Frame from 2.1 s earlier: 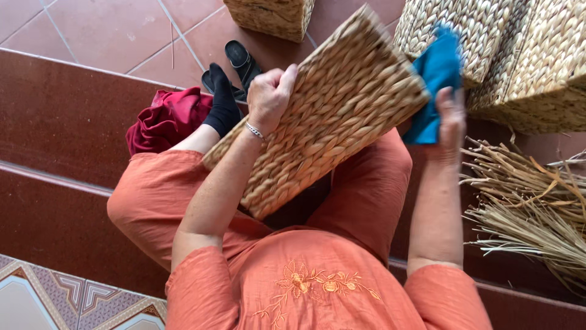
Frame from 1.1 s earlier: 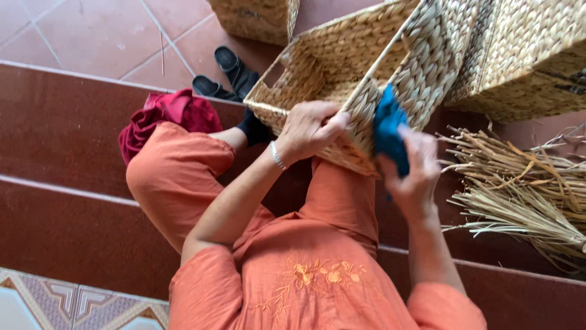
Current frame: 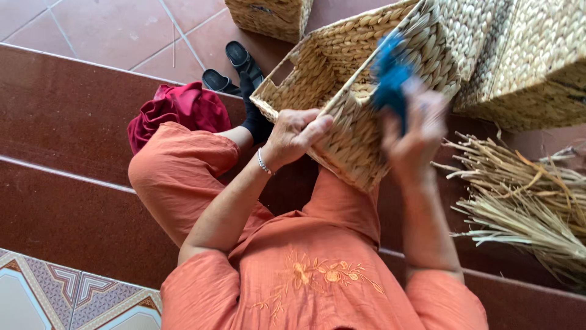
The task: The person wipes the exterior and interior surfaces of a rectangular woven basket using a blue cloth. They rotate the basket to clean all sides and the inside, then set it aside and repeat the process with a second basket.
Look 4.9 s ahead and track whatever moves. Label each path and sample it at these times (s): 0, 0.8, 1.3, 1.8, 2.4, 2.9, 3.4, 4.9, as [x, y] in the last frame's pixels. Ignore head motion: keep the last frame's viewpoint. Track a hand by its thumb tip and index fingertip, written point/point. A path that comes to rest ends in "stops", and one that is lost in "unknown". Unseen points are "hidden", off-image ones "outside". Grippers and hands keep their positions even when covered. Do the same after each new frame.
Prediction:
rectangular woven basket: [353, 87] [348, 91] [359, 83] [347, 92] [349, 96] [358, 89] [298, 86] [282, 111]
blue cloth: [392, 81] [437, 60] [325, 149] [451, 50] [453, 70] [354, 142] [404, 61] [393, 59]
left hand: [327, 120]/[325, 130] [325, 117]/[326, 123] [325, 100]/[327, 109] [323, 115]/[321, 128] [321, 121]/[321, 132] [318, 111]/[319, 118] [207, 106]/[219, 103] [177, 137]/[187, 130]
right hand: [391, 107]/[411, 84] [433, 78]/[457, 60] [320, 182]/[327, 157] [446, 61]/[479, 44] [441, 87]/[472, 69] [353, 175]/[365, 150] [403, 73]/[415, 50] [388, 62]/[402, 51]

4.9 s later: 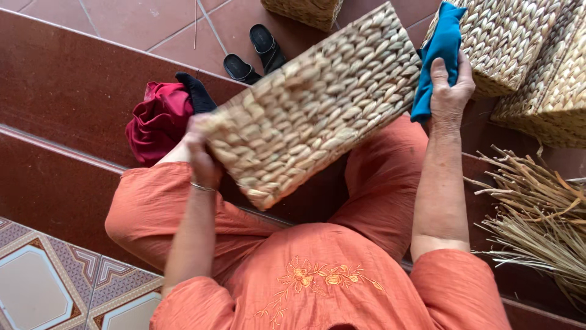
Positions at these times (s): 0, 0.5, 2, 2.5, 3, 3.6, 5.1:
rectangular woven basket: [309, 108] [336, 114] [328, 109] [328, 110] [327, 105] [330, 118] [325, 118]
blue cloth: [440, 57] [288, 139] [323, 89] [374, 39] [253, 174] [327, 76] hidden
left hand: [198, 130]/[208, 123] [243, 129]/[247, 140] [246, 124]/[245, 142] [247, 125]/[250, 139] [228, 123]/[240, 135] [241, 128]/[242, 147] [240, 129]/[246, 143]
right hand: [433, 60]/[450, 48] [305, 163]/[287, 146] [324, 116]/[322, 95] [385, 56]/[391, 37] [263, 188]/[252, 176] [335, 93]/[336, 72] unknown

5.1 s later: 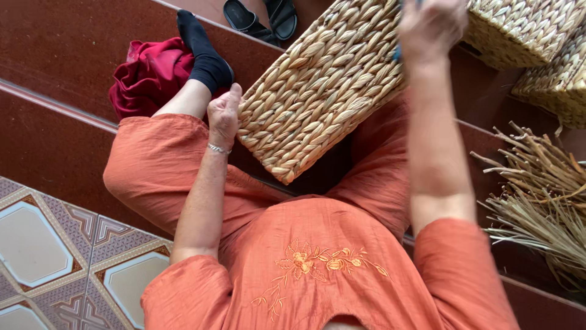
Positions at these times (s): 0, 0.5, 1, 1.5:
rectangular woven basket: [334, 81] [341, 85] [334, 91] [357, 85]
blue cloth: hidden [303, 119] [450, 64] [475, 81]
left hand: [239, 88]/[246, 105] [241, 95]/[242, 111] [269, 50]/[269, 48] [313, 16]/[304, 44]

